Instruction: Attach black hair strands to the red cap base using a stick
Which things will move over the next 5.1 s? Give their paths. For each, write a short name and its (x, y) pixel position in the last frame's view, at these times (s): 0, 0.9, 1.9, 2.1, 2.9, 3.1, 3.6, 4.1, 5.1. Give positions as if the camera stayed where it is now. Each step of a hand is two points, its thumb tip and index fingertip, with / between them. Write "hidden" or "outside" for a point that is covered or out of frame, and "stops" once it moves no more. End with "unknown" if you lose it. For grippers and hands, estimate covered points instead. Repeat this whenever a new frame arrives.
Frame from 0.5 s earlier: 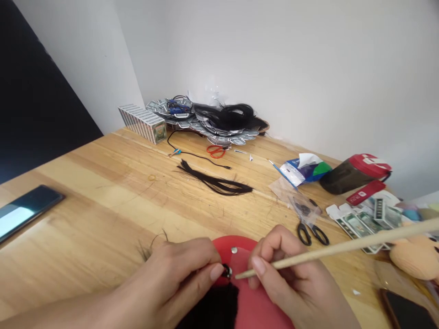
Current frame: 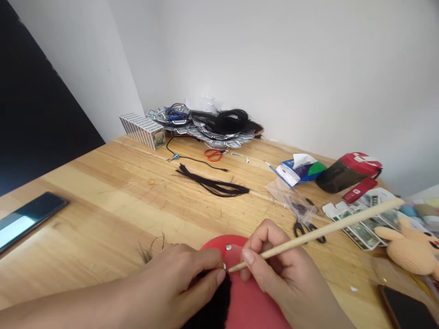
long wooden stick: (316, 235) (299, 227) (296, 228) (297, 228) (303, 228) (305, 228) (302, 227) (309, 234) (309, 233)
thin looped lock of black hair: (150, 254) (150, 249) (150, 251) (149, 251) (149, 252) (149, 252) (147, 248) (203, 265) (149, 251)
left hand: (224, 269)/(229, 286) (207, 282)/(205, 307) (203, 284)/(227, 290) (202, 283)/(225, 290) (200, 283)/(222, 289) (201, 284)/(225, 289) (202, 268)/(210, 288) (206, 258)/(199, 287) (199, 286)/(221, 293)
right hand: (242, 248)/(249, 263) (241, 237)/(250, 255) (247, 239)/(252, 260) (248, 242)/(253, 262) (248, 240)/(254, 262) (245, 241)/(253, 262) (242, 240)/(253, 261) (240, 248)/(248, 262) (239, 247)/(245, 264)

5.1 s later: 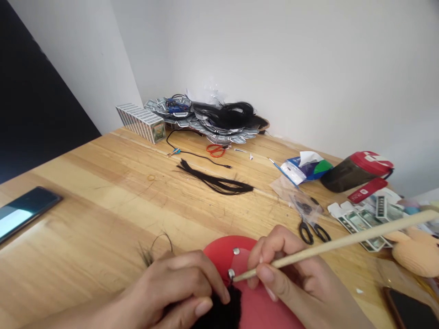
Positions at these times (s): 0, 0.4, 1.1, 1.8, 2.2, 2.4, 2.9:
long wooden stick: (336, 244) (330, 242) (313, 234) (311, 231) (299, 230) (302, 229) (315, 232)
left hand: (208, 298)/(235, 309) (207, 298)/(235, 306) (211, 289)/(231, 303) (208, 293)/(232, 305) (209, 293)/(222, 314) (209, 294)/(226, 313) (208, 285)/(222, 301)
right hand: (253, 255)/(259, 274) (253, 259)/(261, 276) (256, 250)/(261, 273) (252, 247)/(267, 280) (248, 246)/(262, 275) (250, 248)/(266, 276) (255, 245)/(267, 273)

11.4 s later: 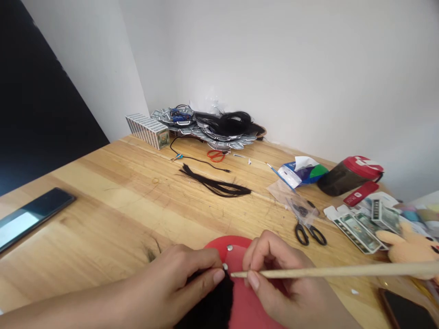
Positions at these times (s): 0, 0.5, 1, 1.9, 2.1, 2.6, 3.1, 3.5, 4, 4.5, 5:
long wooden stick: (336, 271) (337, 265) (334, 250) (323, 260) (324, 262) (325, 264) (323, 263) (322, 254) (325, 259) (328, 269) (328, 254)
thin looped lock of black hair: (152, 253) (152, 246) (152, 248) (153, 251) (153, 253) (152, 254) (153, 251) (151, 251) (178, 265) (198, 261) (198, 258)
right hand: (251, 273)/(257, 281) (250, 270)/(256, 280) (246, 267)/(256, 273) (254, 274)/(259, 275) (254, 273)/(260, 275) (254, 271)/(260, 279) (257, 271)/(262, 278) (250, 269)/(262, 273) (248, 270)/(257, 273) (250, 271)/(255, 281) (245, 262)/(258, 273)

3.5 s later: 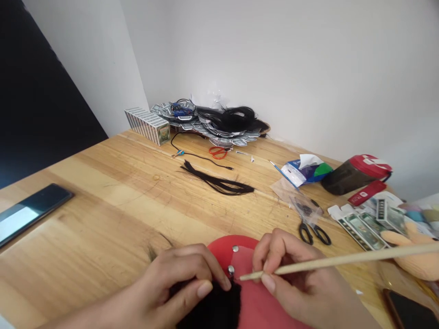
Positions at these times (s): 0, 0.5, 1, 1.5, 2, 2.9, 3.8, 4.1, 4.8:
long wooden stick: (340, 260) (344, 266) (346, 276) (347, 260) (336, 250) (341, 250) (331, 247) (334, 250) (341, 259)
thin looped lock of black hair: (154, 253) (183, 268) (203, 264) (203, 260) (206, 266) hidden (156, 214) (159, 240) (155, 254)
left hand: (208, 284)/(229, 298) (205, 264)/(215, 283) (205, 252)/(202, 276) (206, 251)/(210, 275) (209, 257)/(213, 282) unknown
right hand: (259, 273)/(273, 278) (257, 274)/(267, 279) (258, 274)/(265, 286) (254, 266)/(268, 279) (257, 260)/(271, 286) (259, 253)/(273, 280) (259, 252)/(273, 277) (260, 254)/(271, 280) (258, 257)/(265, 282)

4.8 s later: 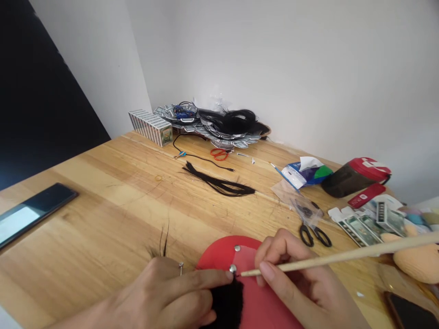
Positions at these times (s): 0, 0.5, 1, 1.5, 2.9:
left hand: (210, 308)/(210, 308) (210, 307)/(217, 302) (211, 306)/(213, 307) (213, 301)/(225, 294) (210, 305)/(211, 307)
right hand: (260, 255)/(266, 280) (265, 256)/(272, 283) (263, 256)/(268, 280) (266, 261)/(273, 287) (265, 261)/(270, 282)

